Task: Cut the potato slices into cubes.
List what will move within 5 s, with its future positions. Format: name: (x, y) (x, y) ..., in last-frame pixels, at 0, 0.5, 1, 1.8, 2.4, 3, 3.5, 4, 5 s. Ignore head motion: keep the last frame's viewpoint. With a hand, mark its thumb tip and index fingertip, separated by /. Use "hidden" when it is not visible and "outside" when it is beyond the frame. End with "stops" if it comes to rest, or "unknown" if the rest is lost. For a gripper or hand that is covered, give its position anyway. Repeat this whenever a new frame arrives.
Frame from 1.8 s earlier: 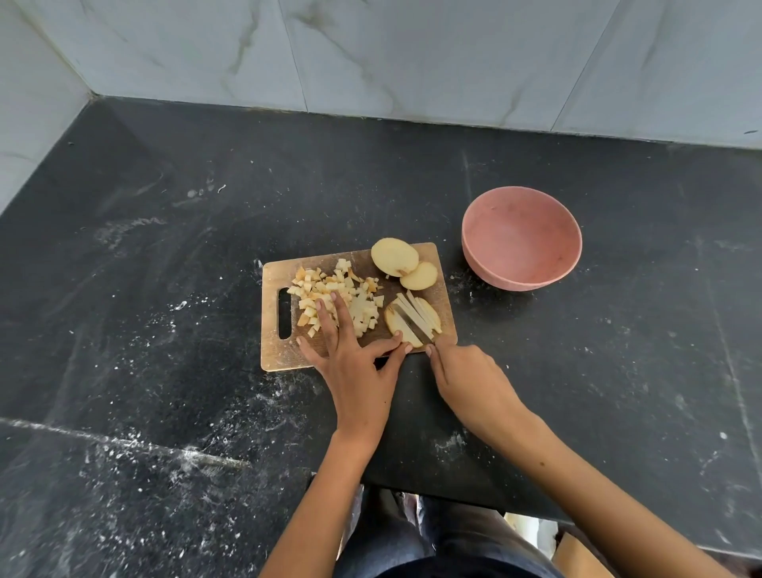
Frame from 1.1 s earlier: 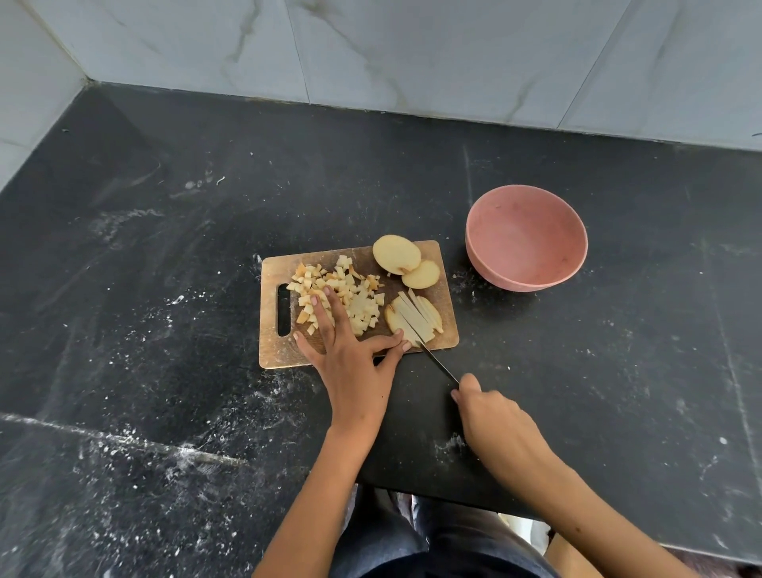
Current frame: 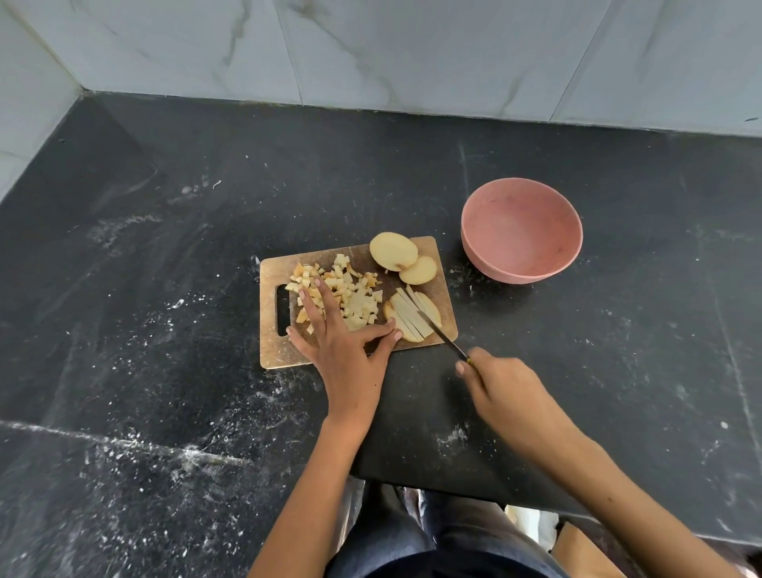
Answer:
small knife with yellow-green handle: (445, 338) (408, 324) (415, 339) (446, 365) (481, 314) (462, 315) (448, 312) (465, 324) (469, 354)
potato slice cut into strips and cubes: (412, 316) (412, 316) (412, 316) (412, 316) (419, 321) (426, 311) stops
left hand: (396, 329)/(395, 326) (393, 327)/(391, 328) (393, 328)/(390, 329) (391, 332)/(390, 329) (409, 329)/(437, 312) (433, 329)/(424, 302) (431, 332)/(425, 306) (432, 326)/(421, 302) (434, 326)/(422, 304)
right hand: (456, 361)/(472, 383) (417, 339)/(427, 352) (430, 369)/(428, 357) (458, 382)/(473, 395) (487, 337)/(494, 361) (464, 328)/(473, 347) (460, 336)/(458, 338) (466, 344)/(479, 365) (481, 376)/(493, 390)

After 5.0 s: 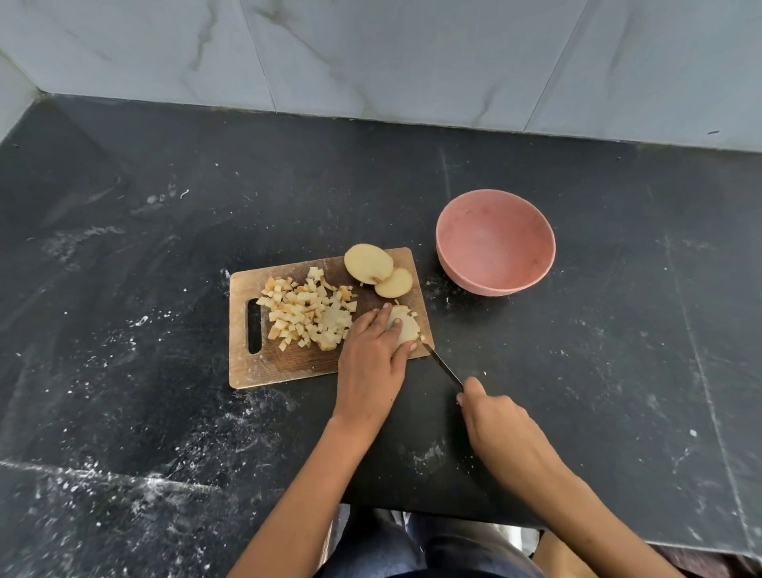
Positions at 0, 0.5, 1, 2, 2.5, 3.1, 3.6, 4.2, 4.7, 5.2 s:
small knife with yellow-green handle: (445, 368) (413, 324) (417, 336) (409, 330) (424, 362) (424, 357) (401, 331) (429, 376) (416, 339) (390, 330)
left hand: (410, 340)/(398, 317) (399, 347)/(391, 330) (402, 344)/(392, 328) (398, 344)/(391, 328) (397, 345)/(391, 333) (397, 346)/(391, 333) (394, 346)/(387, 334) (396, 348)/(387, 338) stops
right hand: (457, 391)/(470, 405) (429, 348)/(431, 348) (436, 367)/(434, 361) (428, 357)/(429, 353) (436, 386)/(444, 399) (434, 378)/(448, 398) (416, 351)/(421, 358) (437, 403)/(451, 418) (423, 360)/(433, 380) (408, 354)/(412, 359)

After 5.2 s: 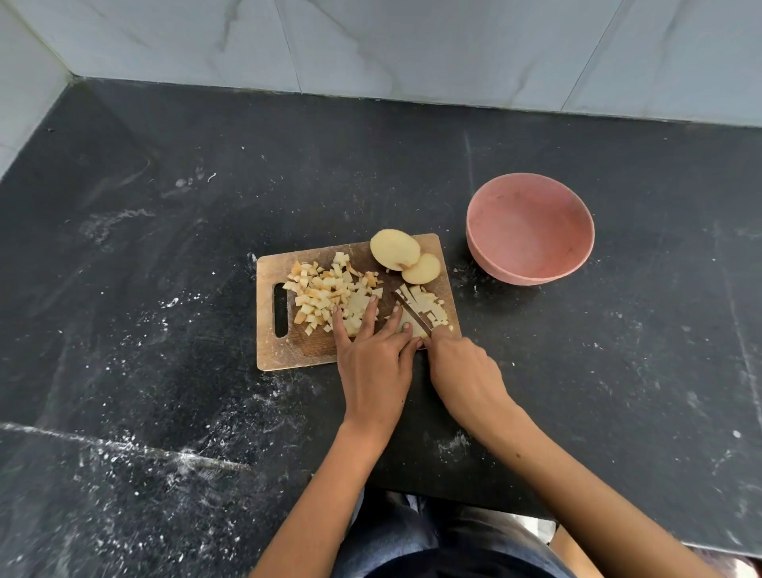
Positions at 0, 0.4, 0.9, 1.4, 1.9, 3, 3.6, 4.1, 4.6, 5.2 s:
small knife with yellow-green handle: (417, 318) (450, 363) (438, 334) (416, 328) (450, 365) (427, 350) (427, 342) (412, 337) (422, 348) (417, 339)
left hand: (416, 335)/(409, 326) (415, 336)/(410, 328) (411, 341)/(413, 334) (407, 340)/(408, 343) (408, 340)/(410, 340) (403, 341)/(404, 342) (401, 342)/(406, 338) (401, 343)/(404, 345) (404, 344)/(402, 355) (398, 333)/(397, 326)
right hand: (435, 343)/(438, 347) (460, 390)/(476, 404) (447, 357)/(463, 378) (432, 352)/(439, 346) (460, 389)/(479, 405) (441, 374)/(453, 385) (437, 362)/(447, 384) (424, 356)/(435, 364) (433, 370)/(447, 380) (429, 358)/(438, 359)

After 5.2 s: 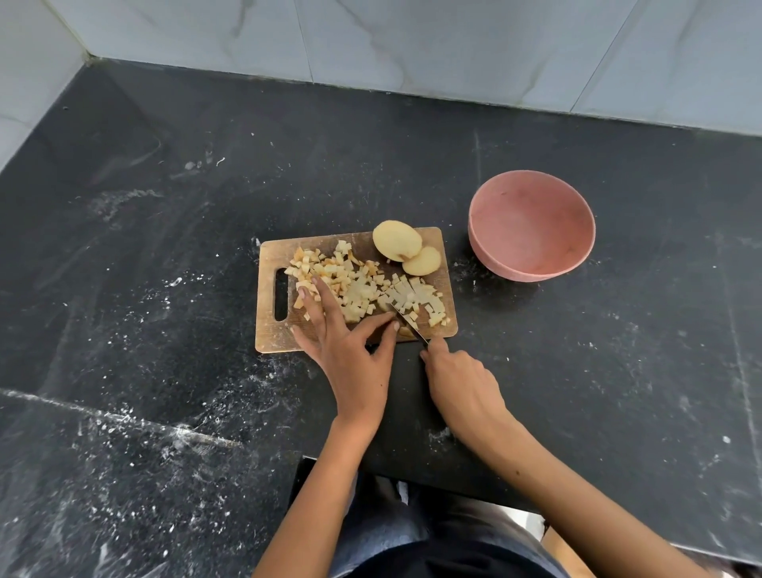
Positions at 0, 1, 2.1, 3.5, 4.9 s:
small knife with yellow-green handle: (413, 330) (427, 311) (414, 341) (410, 327) (411, 267)
potato slice cut into strips and cubes: (416, 299) (416, 299) (416, 299) (416, 299) (392, 297)
left hand: (395, 322)/(394, 315) (377, 306)/(380, 305) (375, 330)/(379, 321) (392, 313)/(393, 318) (384, 319)/(362, 289)
right hand: (424, 349)/(433, 351) (437, 332)/(449, 352) (418, 355)/(432, 372) (416, 343)/(423, 357) (412, 317)/(415, 298)

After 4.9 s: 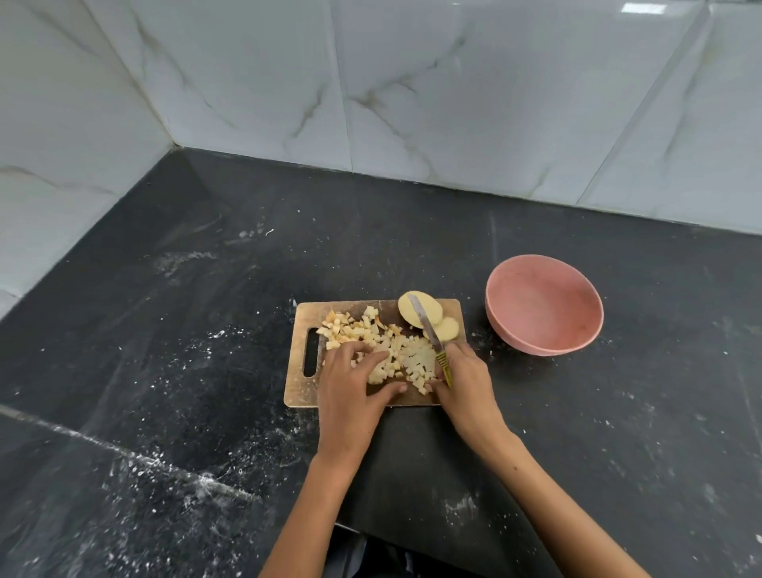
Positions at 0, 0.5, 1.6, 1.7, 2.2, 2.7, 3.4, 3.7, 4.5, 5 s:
small knife with yellow-green handle: (432, 335) (467, 346) (444, 327) (431, 337) (460, 317) (456, 313) (451, 278) (462, 291) (450, 303) (472, 332)
potato slice cut into strips and cubes: (416, 362) (398, 358) stops
large oval potato slice: (418, 309) (418, 309) (418, 309) (418, 309) (418, 309) (425, 306) (411, 298) (427, 324) (443, 377) (443, 373)
medium round potato slice: hidden hidden hidden hidden hidden hidden (416, 301) (431, 326) (442, 371) (443, 366)
left hand: (406, 382)/(387, 352) (407, 375)/(405, 366) (377, 359)/(383, 343) (375, 356)/(382, 339) (407, 323)/(419, 312) (432, 319)/(422, 289) (404, 297)/(399, 305) (418, 322)/(415, 332) (450, 395)/(444, 354) (445, 397)/(443, 377)
right hand: (432, 382)/(435, 364) (456, 399)/(470, 385) (431, 367)/(436, 366) (416, 382)/(429, 375) (443, 347)/(449, 351) (435, 352)/(456, 347) (404, 318)/(433, 305) (411, 345)/(447, 327) (444, 333)/(454, 331) (456, 370)/(470, 365)

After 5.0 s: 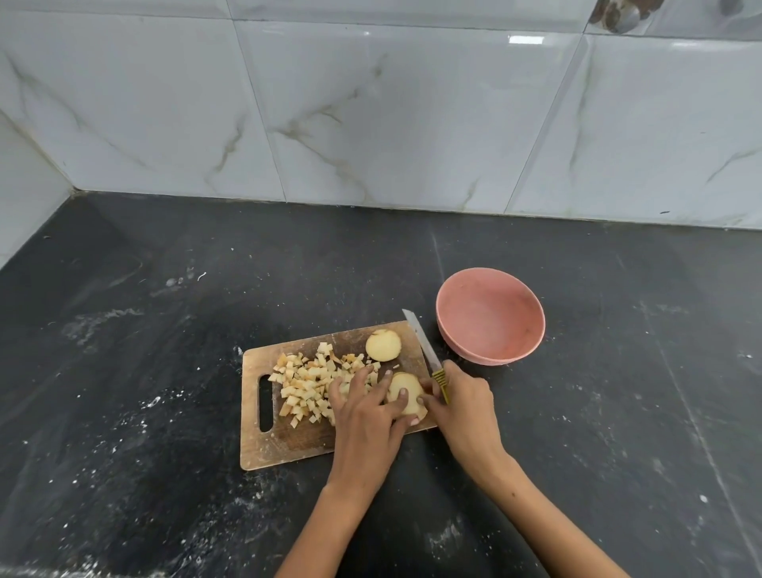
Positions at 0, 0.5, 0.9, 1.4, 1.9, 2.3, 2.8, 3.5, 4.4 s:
small knife with yellow-green handle: (429, 353) (428, 345) (410, 296) (421, 361) (439, 388) (437, 381) (445, 354) (431, 367) (433, 397)
medium round potato slice: (406, 392) (405, 391) (379, 344) stops
small potato cube: hidden hidden (398, 268) (400, 297) (400, 297) (400, 297) (402, 293) hidden hidden
left hand: (412, 423)/(407, 403) (416, 419)/(400, 380) (397, 412)/(379, 378) (412, 408)/(393, 389) (416, 426)/(403, 393) (400, 374)/(396, 364) (397, 291)/(402, 277) (334, 364)/(331, 366) (421, 413)/(405, 379)
right hand: (419, 394)/(432, 386) (408, 394)/(427, 383) (382, 344)/(401, 331) (426, 370)/(438, 397) (442, 400)/(454, 419) (439, 393)/(448, 415) (448, 371)/(450, 392) (433, 382)/(440, 402) (439, 414)/(445, 423)

